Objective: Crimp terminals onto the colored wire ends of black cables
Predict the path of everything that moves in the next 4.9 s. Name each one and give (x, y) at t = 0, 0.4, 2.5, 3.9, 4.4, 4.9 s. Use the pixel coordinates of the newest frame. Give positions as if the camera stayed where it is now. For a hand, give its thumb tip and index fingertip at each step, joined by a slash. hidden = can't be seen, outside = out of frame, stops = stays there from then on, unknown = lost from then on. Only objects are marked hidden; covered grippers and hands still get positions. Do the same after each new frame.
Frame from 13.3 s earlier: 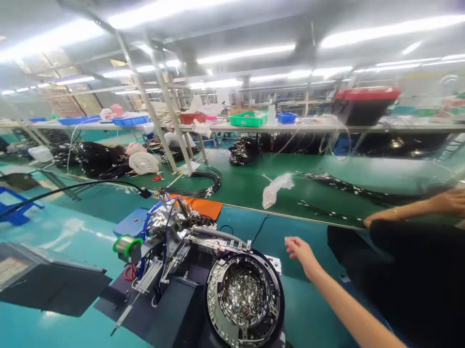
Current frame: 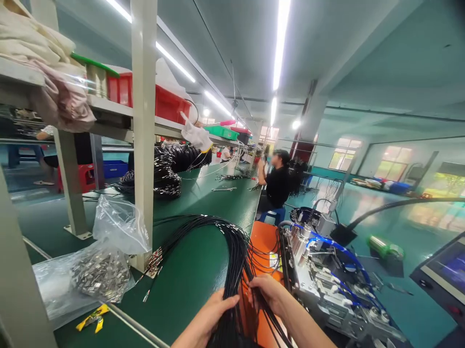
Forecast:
bundle of black cables: (236, 256) (246, 260) (260, 242) (255, 253) (261, 253) (259, 254)
left hand: (239, 297)/(242, 294) (254, 326)/(277, 301) (322, 329)/(301, 339) (308, 325)/(301, 330) (309, 306)/(303, 317) (308, 310)/(302, 318)
right hand: (245, 286)/(244, 289) (285, 346)/(276, 335) (307, 322)/(308, 339) unknown

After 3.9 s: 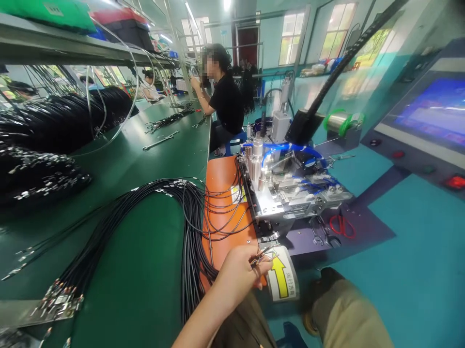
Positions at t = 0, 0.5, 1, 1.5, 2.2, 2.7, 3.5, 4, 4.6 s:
bundle of black cables: (192, 220) (196, 220) (195, 223) (194, 216) (193, 216) (194, 214) (196, 215) (200, 209) (202, 206)
left hand: (272, 263)/(267, 271) (269, 248)/(266, 259) (269, 251)/(265, 260) (272, 259)/(268, 266) (269, 256)/(261, 264) (272, 256)/(270, 262) (278, 259)/(269, 274) (276, 243)/(274, 258) (266, 239)/(269, 244)

